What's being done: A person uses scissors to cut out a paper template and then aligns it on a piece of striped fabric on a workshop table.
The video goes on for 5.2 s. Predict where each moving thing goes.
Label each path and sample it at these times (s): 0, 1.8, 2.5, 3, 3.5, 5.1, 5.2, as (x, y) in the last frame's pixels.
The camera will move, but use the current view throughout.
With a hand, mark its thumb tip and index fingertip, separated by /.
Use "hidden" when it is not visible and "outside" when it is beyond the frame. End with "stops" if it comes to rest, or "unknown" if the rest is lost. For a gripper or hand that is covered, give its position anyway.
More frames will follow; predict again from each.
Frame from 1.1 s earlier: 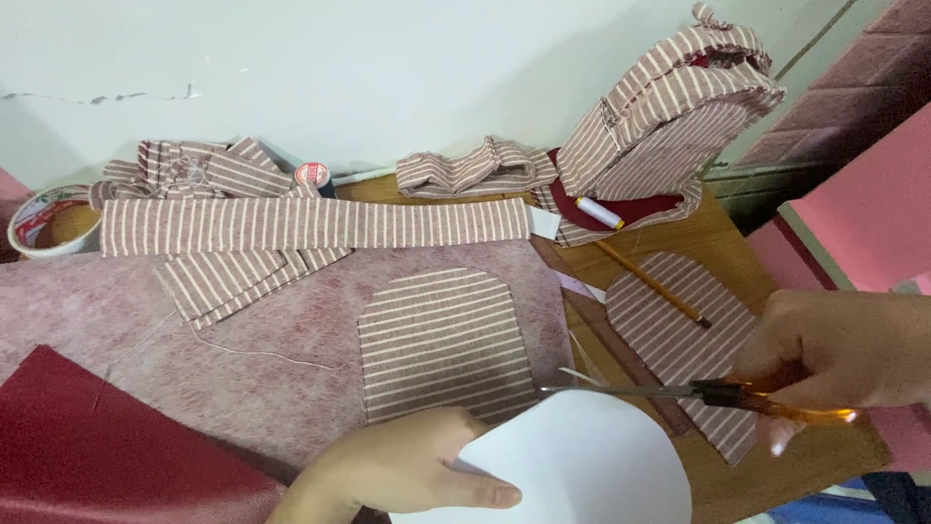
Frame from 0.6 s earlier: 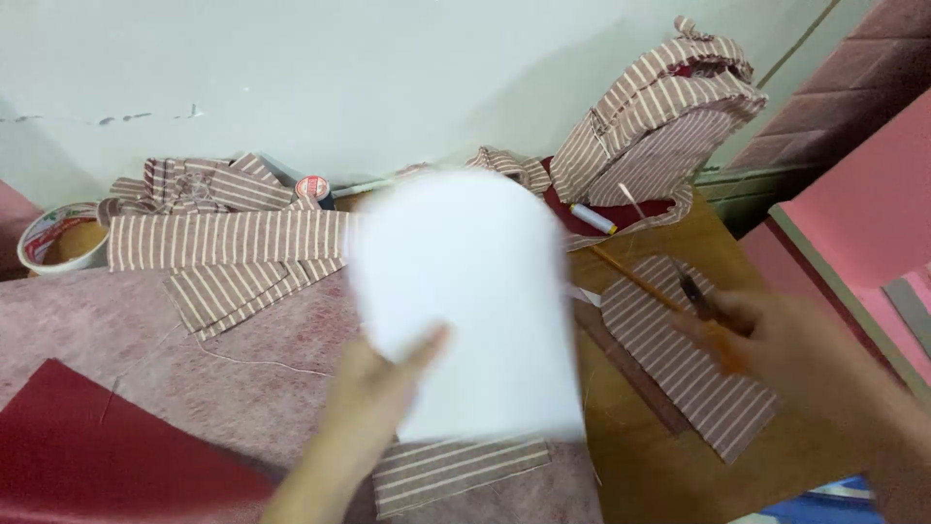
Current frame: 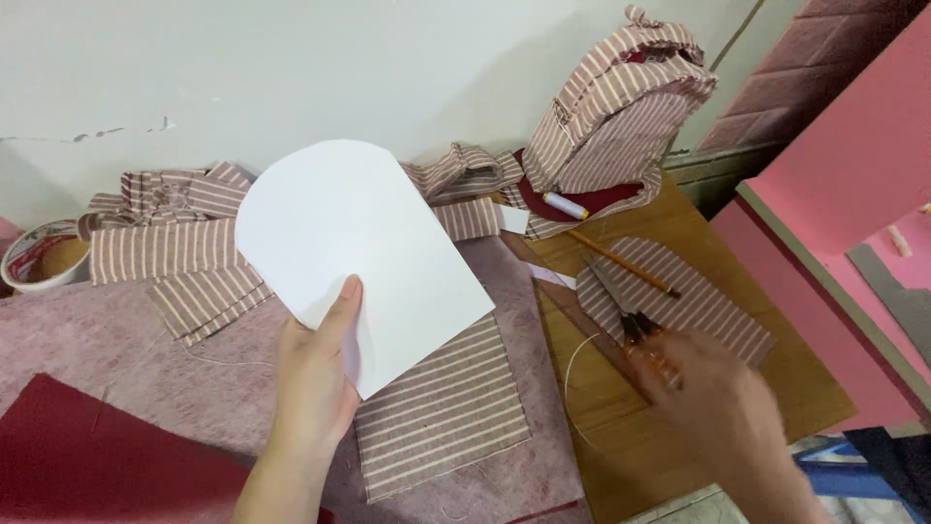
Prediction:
orange-handled scissors: (634, 329) (639, 326) (639, 326) (639, 326) (639, 326) (659, 303) (648, 306)
white arched paper template: (361, 262) (393, 266) (425, 278) (370, 257) (402, 268) (234, 189) (200, 155)
left hand: (354, 286)/(353, 256) (393, 277)/(380, 274) (410, 303)/(421, 293) (365, 286)/(372, 254) (419, 309)/(409, 280) (331, 216)/(299, 184) (322, 188)/(284, 157)

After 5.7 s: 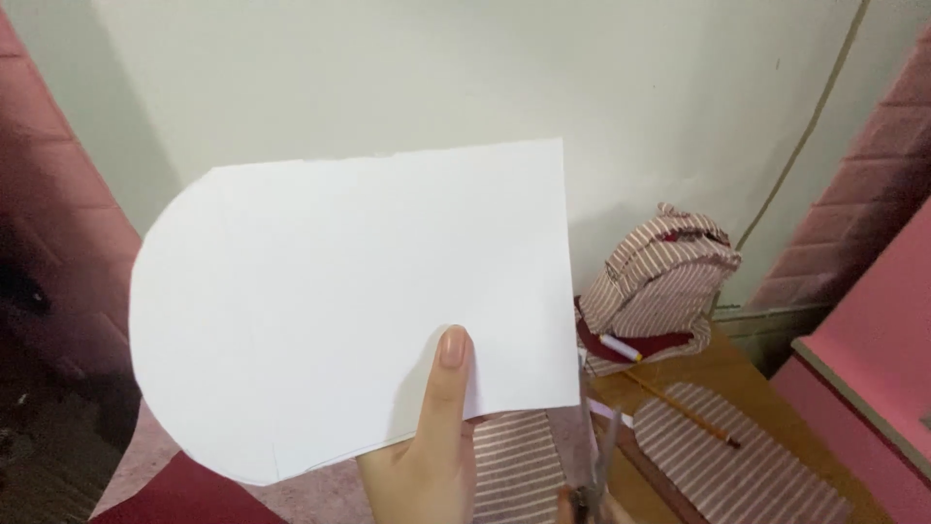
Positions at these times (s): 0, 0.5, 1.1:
orange-handled scissors: (649, 476) (589, 490) (584, 458)
white arched paper template: (361, 306) (360, 309) (348, 320)
left hand: (456, 338)/(461, 365) (468, 350)/(457, 437) (471, 284)/(464, 393)

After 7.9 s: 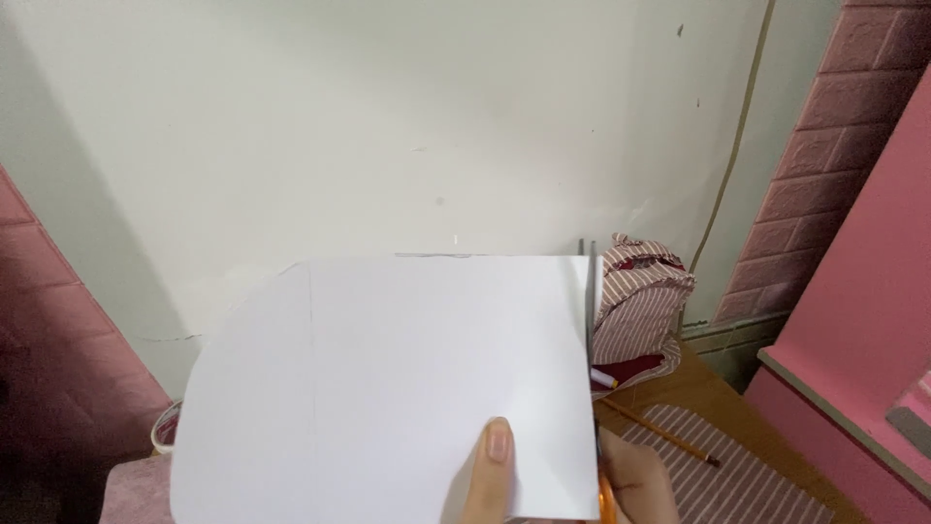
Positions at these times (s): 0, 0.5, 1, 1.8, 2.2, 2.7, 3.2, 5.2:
orange-handled scissors: (596, 400) (600, 393) (583, 400) (679, 497) (678, 510) stops
white arched paper template: hidden hidden (404, 386) (407, 343) (407, 432) (391, 427) (399, 430) (431, 447)
right hand: (578, 431)/(572, 452) (567, 463)/(570, 420) (571, 426)/(543, 434) outside/(717, 517) (531, 417)/(532, 414) (527, 383)/(539, 386) (537, 383)/(548, 381) unknown

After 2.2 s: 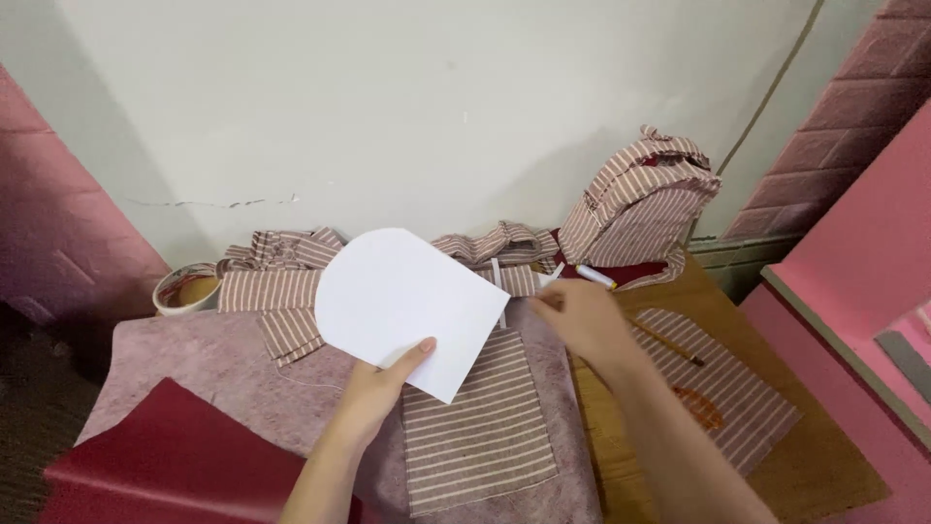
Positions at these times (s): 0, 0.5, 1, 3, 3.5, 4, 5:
white arched paper template: (407, 310) (391, 304) (399, 308) (431, 325) (495, 388) (508, 397) (473, 406)
left hand: (431, 339)/(403, 314) (418, 335)/(395, 317) (435, 341)/(395, 322) (457, 358)/(429, 340) (488, 430)/(488, 371) (500, 426)/(494, 381) (466, 413)/(446, 398)
right hand: (532, 307)/(532, 305) (530, 277)/(541, 281) (539, 281)/(549, 280) unknown

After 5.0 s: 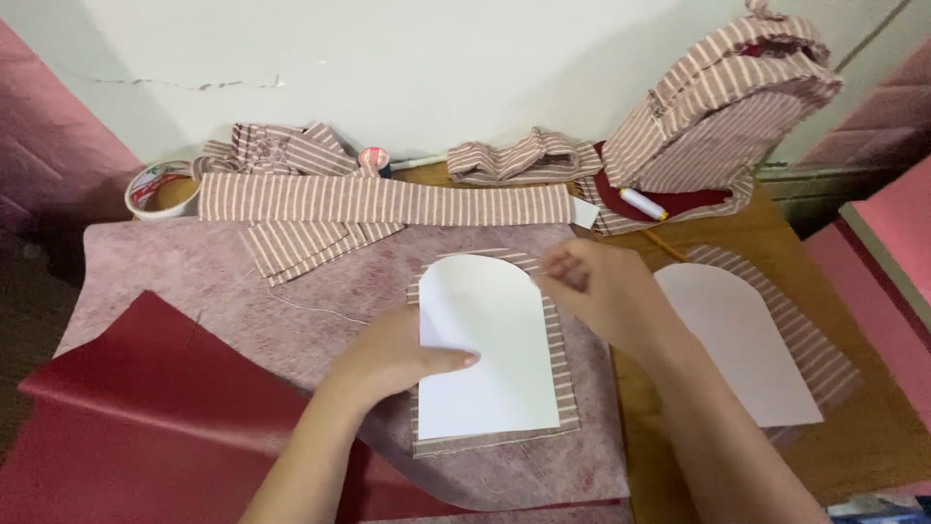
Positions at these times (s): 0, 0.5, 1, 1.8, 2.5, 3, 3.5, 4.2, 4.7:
left hand: (476, 359)/(454, 336) (415, 301)/(403, 277) (438, 369)/(434, 297) (444, 363)/(436, 291) (468, 349)/(471, 285) (488, 403)/(498, 318) (399, 281)/(401, 263) (403, 287)/(405, 274) (423, 286)/(408, 274)
right hand: (540, 295)/(543, 274) (516, 309)/(526, 274) (512, 306)/(527, 274) (512, 302)/(528, 272) (510, 316)/(527, 275) (531, 287)/(533, 278) (519, 314)/(536, 273) stops

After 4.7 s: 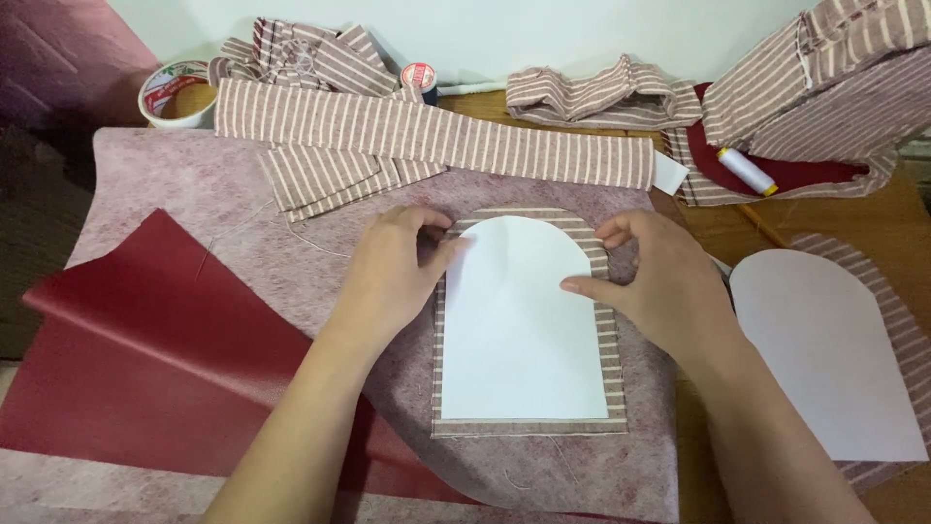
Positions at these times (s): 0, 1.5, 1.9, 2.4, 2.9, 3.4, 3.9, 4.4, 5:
left hand: (463, 243)/(447, 227) (473, 262)/(450, 225) (476, 260)/(457, 220) (469, 248)/(464, 216) (472, 260)/(462, 217) (474, 256)/(466, 218) (474, 255)/(481, 213) (463, 246)/(468, 237) (220, 241)/(216, 245)
right hand: (566, 287)/(600, 240) (571, 287)/(601, 243) (571, 289)/(601, 242) (570, 293)/(604, 223) (570, 292)/(603, 222) (571, 287)/(602, 223) (569, 286)/(592, 224) (569, 291)/(579, 242) (572, 289)/(592, 217)

